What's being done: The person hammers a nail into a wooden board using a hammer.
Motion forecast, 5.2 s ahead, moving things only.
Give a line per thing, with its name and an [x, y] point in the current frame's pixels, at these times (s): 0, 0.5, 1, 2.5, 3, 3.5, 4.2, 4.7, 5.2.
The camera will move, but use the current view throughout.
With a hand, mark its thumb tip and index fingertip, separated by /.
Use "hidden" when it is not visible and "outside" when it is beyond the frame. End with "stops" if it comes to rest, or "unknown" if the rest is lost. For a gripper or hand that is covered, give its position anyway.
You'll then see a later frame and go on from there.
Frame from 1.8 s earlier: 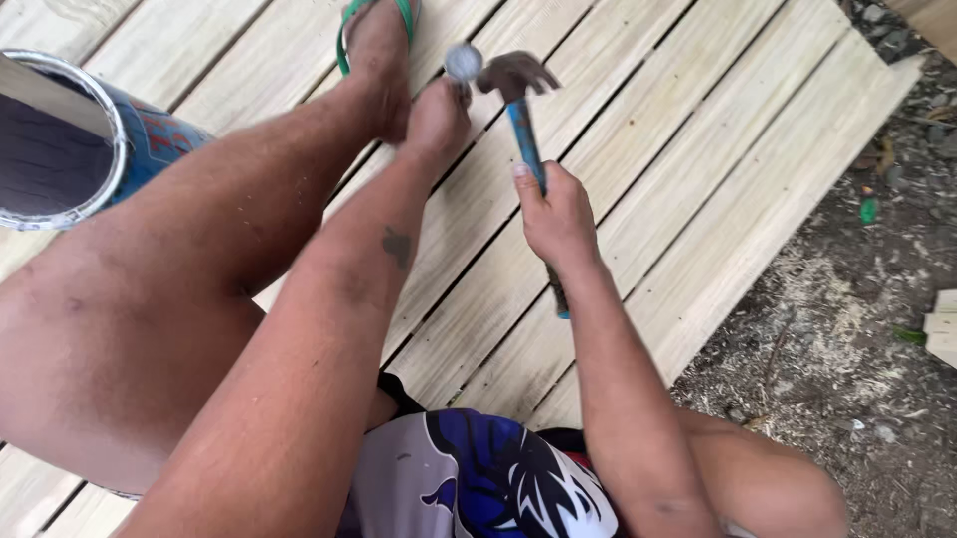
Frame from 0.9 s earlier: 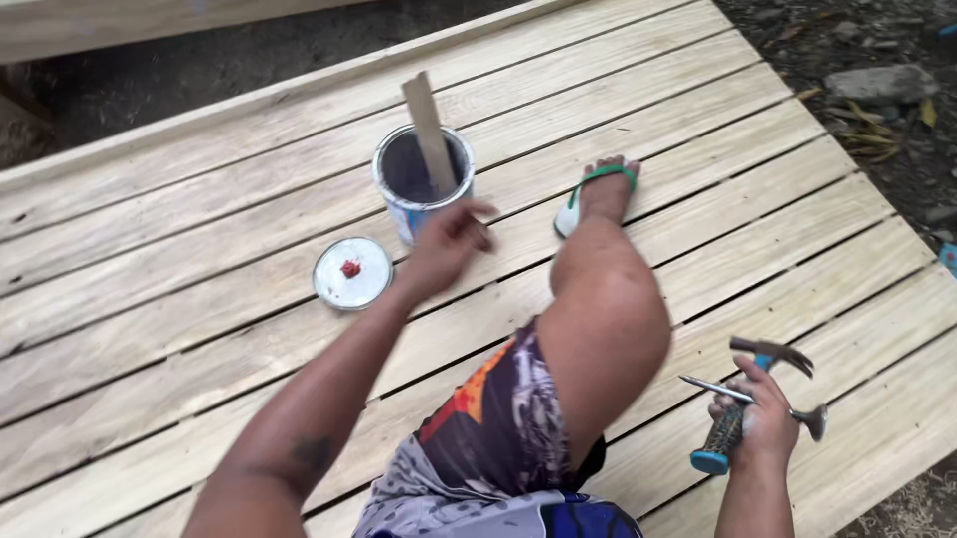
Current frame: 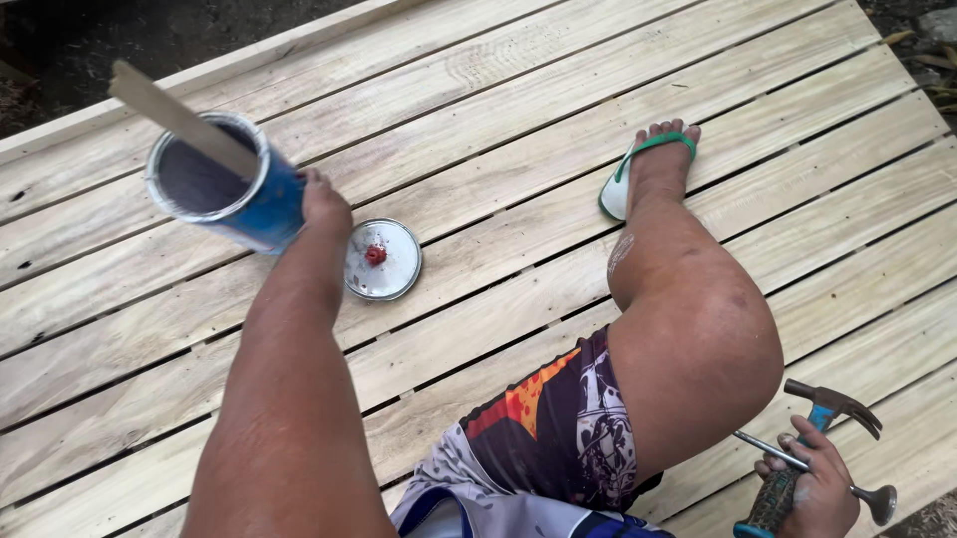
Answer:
claw hammer with blue and black handle: [799, 453] [775, 453] [871, 393] [779, 133] [733, 47] [791, 149] [767, 256] [953, 161] [760, 228]
metal nail punch with wide round head: [816, 471] [790, 466] [884, 405] [786, 135] [747, 76] [647, 123] [652, 151] [678, 160] [627, 126]
open blue paint can with wooden stir stick: [232, 187] [184, 224] [184, 224] [184, 224] hidden hidden hidden hidden hidden
round metal can lid with red blob: [380, 259] [368, 261] [248, 354] hidden hidden hidden hidden hidden hidden
left hand: [334, 215]/[329, 206] [415, 275]/[404, 228] [388, 314]/[361, 270] outside [662, 121]/[683, 54] [671, 152]/[669, 153] [659, 168]/[659, 167] [665, 175]/[661, 175] [649, 138]/[649, 137]
right hand: [795, 441]/[793, 418] [782, 442]/[778, 415] [877, 381]/[885, 349] [759, 116]/[751, 103] [680, 64]/[699, 8] [756, 147]/[770, 129] [746, 264]/[761, 239] [860, 178]/[863, 168] [751, 224]/[731, 227]

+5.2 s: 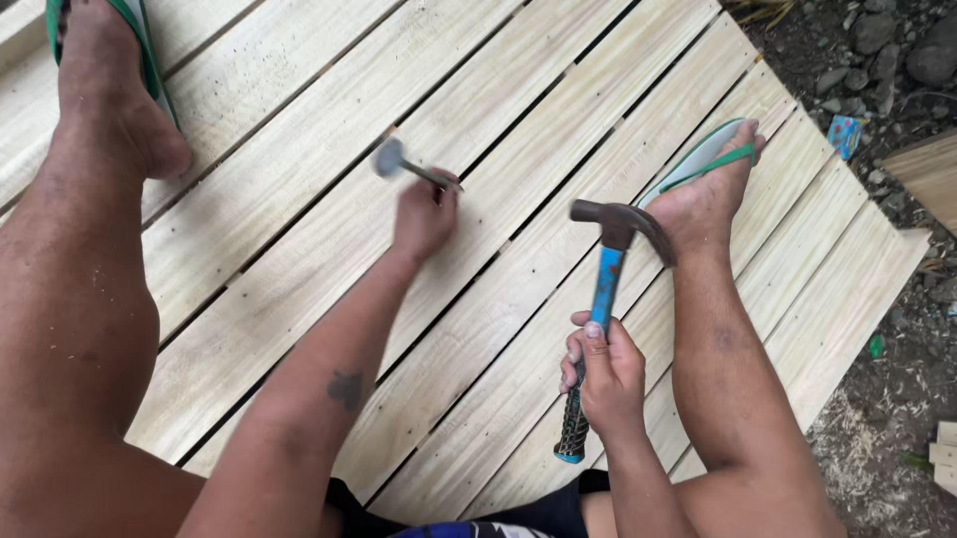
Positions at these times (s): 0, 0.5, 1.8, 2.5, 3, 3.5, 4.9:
claw hammer with blue and black handle: [600, 314] [566, 308] [520, 237] [465, 204] [513, 61] [449, 127] outside
metal nail punch with wide round head: [419, 170] [377, 129] [308, 80] [313, 69] [346, 61] [249, 28] outside
left hand: [451, 180]/[451, 176] [412, 149]/[411, 151] [354, 98]/[354, 97] [347, 88]/[343, 87] [356, 85]/[353, 91] [297, 44]/[304, 47] [294, 26]/[289, 26]
right hand: [588, 316]/[569, 313] [561, 311]/[541, 310] [512, 238]/[499, 259] [456, 204]/[448, 230] [441, 100]/[439, 95] [433, 133]/[433, 162] outside

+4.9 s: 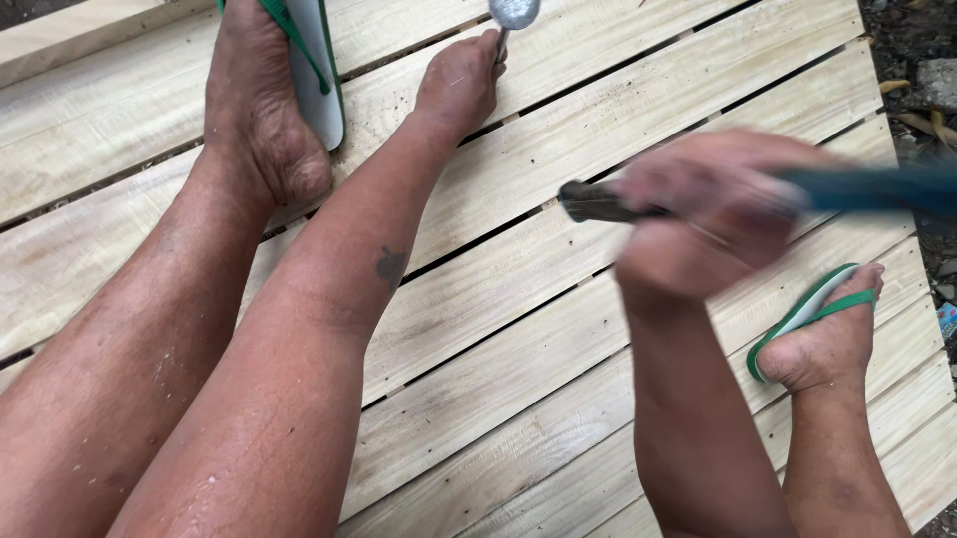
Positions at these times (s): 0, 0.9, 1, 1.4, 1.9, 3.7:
claw hammer with blue and black handle: [822, 191] [600, 138] [593, 125] [758, 27] [627, 34] [528, 8]
metal nail punch with wide round head: [504, 33] outside outside outside outside hidden
left hand: [497, 64]/[492, 62] outside outside outside outside outside
right hand: [716, 160]/[678, 140] [589, 140]/[571, 177] [579, 131]/[564, 172] [703, 43]/[656, 64] [615, 26]/[595, 79] outside/[529, 51]

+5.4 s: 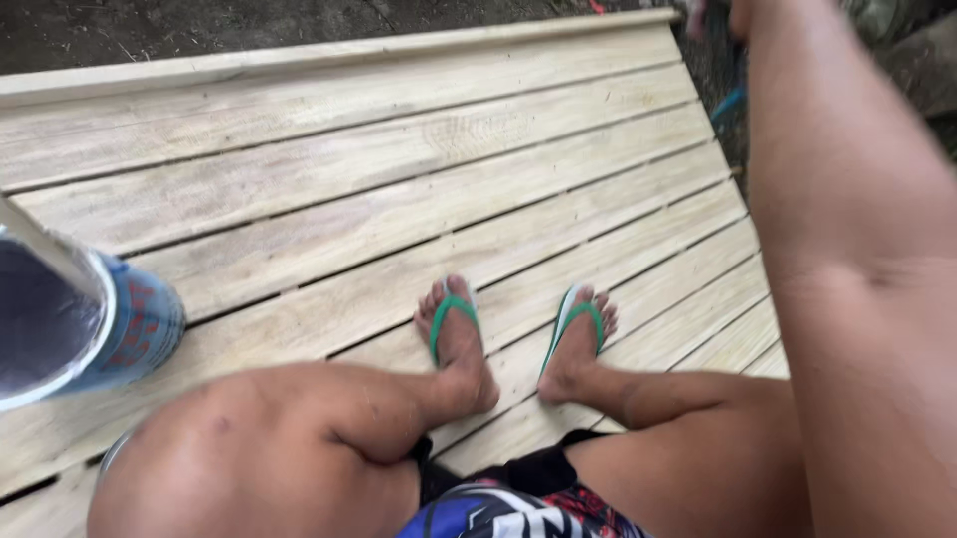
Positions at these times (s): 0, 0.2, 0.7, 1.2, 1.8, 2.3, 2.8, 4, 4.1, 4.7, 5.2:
claw hammer with blue and black handle: hidden [630, 61] [558, 196] [559, 184] [556, 181] [559, 167] [640, 4] [702, 242] [695, 234] [685, 239] [755, 189]
metal nail punch with wide round head: hidden hidden hidden [490, 108] [487, 38] [488, 33] [507, 39] [583, 131] [598, 162] [647, 165] [649, 182]
left hand: [320, 422]/[319, 412] [393, 353]/[392, 347] [432, 241]/[432, 246] [515, 137]/[516, 142] [508, 61]/[507, 61] [503, 48]/[500, 48] [508, 53]/[501, 53] [596, 149]/[596, 149] [611, 170]/[612, 172] [658, 175]/[657, 175] [651, 186]/[650, 186]

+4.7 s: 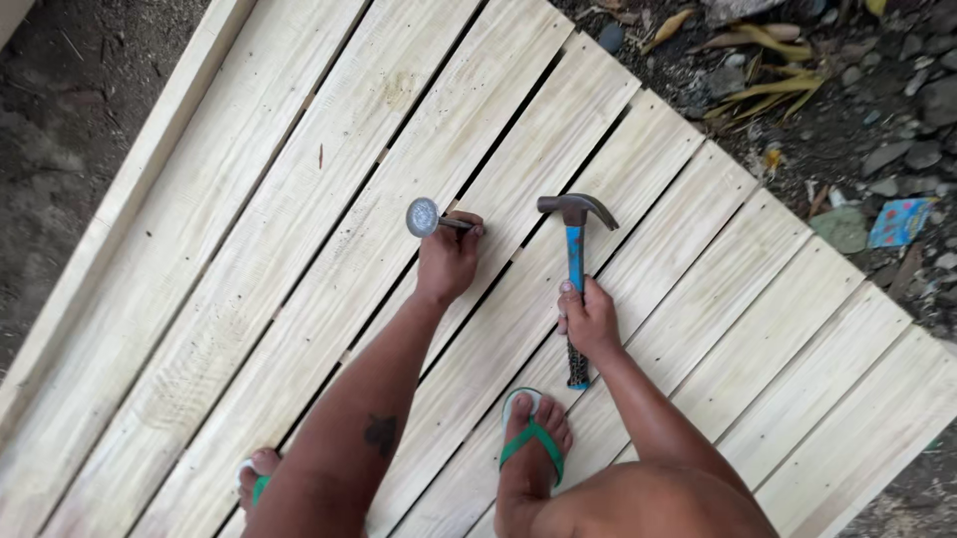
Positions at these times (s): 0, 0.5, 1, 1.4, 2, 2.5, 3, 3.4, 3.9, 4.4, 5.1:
claw hammer with blue and black handle: [577, 284] [597, 272] [562, 289] [620, 252] [544, 226] [459, 233] [500, 183] [445, 160] [416, 151] [453, 158] [426, 161]
metal nail punch with wide round head: [447, 223] [477, 228] [485, 212] [351, 175] [384, 168] [400, 175] [284, 118] [323, 119] [342, 113] [229, 83] [254, 77]
left hand: [474, 225]/[476, 223] [482, 234]/[482, 231] [479, 225]/[484, 216] [385, 173]/[387, 171] [405, 176]/[403, 173] [408, 183]/[409, 176] [317, 123]/[318, 122] [336, 126]/[335, 126] [333, 121]/[330, 118] [266, 82]/[267, 83] [274, 75]/[272, 78]
right hand: [568, 279]/[564, 291] [589, 303]/[585, 308] [551, 310]/[561, 318] [611, 258]/[594, 270] [535, 251]/[533, 261] [459, 246]/[478, 249] [491, 201]/[495, 222] [446, 192]/[456, 206] [408, 169]/[429, 183] [447, 167]/[454, 189] [412, 162]/[424, 183]

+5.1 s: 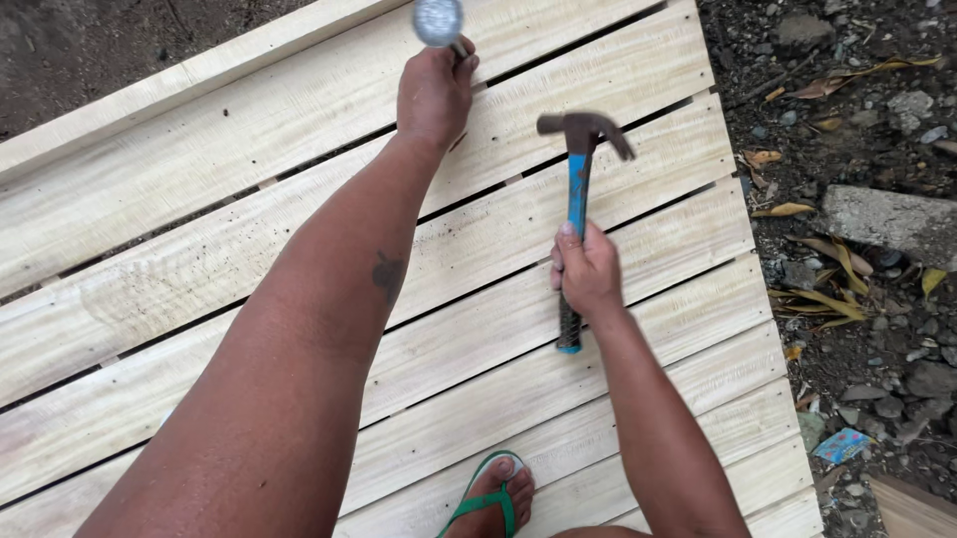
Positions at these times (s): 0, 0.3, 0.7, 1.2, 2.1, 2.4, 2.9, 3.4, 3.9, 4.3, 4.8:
claw hammer with blue and black handle: [576, 224] [797, 250] [576, 144] [568, 147] [774, 165] [516, 124] [565, 175] [566, 170] [563, 173] [705, 177] [578, 170]
metal nail punch with wide round head: [450, 37] [462, 32] [419, 19] outside [467, 3] [456, 15] [300, 172] outside [431, 23] [469, 10] outside
left hand: [471, 49]/[466, 49] [476, 54]/[471, 50] [452, 36]/[450, 37] outside [459, 9]/[457, 6] [451, 18]/[453, 17] [357, 147]/[359, 139] [443, 10]/outside [445, 17]/outside [447, 34]/[458, 11] [425, 37]/[425, 34]
right hand: [564, 218]/[558, 240] [658, 219]/[646, 201] [559, 138]/[554, 164] [557, 141]/[552, 167] [651, 187]/[633, 174] [504, 137]/[514, 157] [547, 171]/[545, 190] [545, 172]/[542, 187] [545, 173]/[543, 189] [620, 216]/[602, 218] [562, 175]/[549, 197]

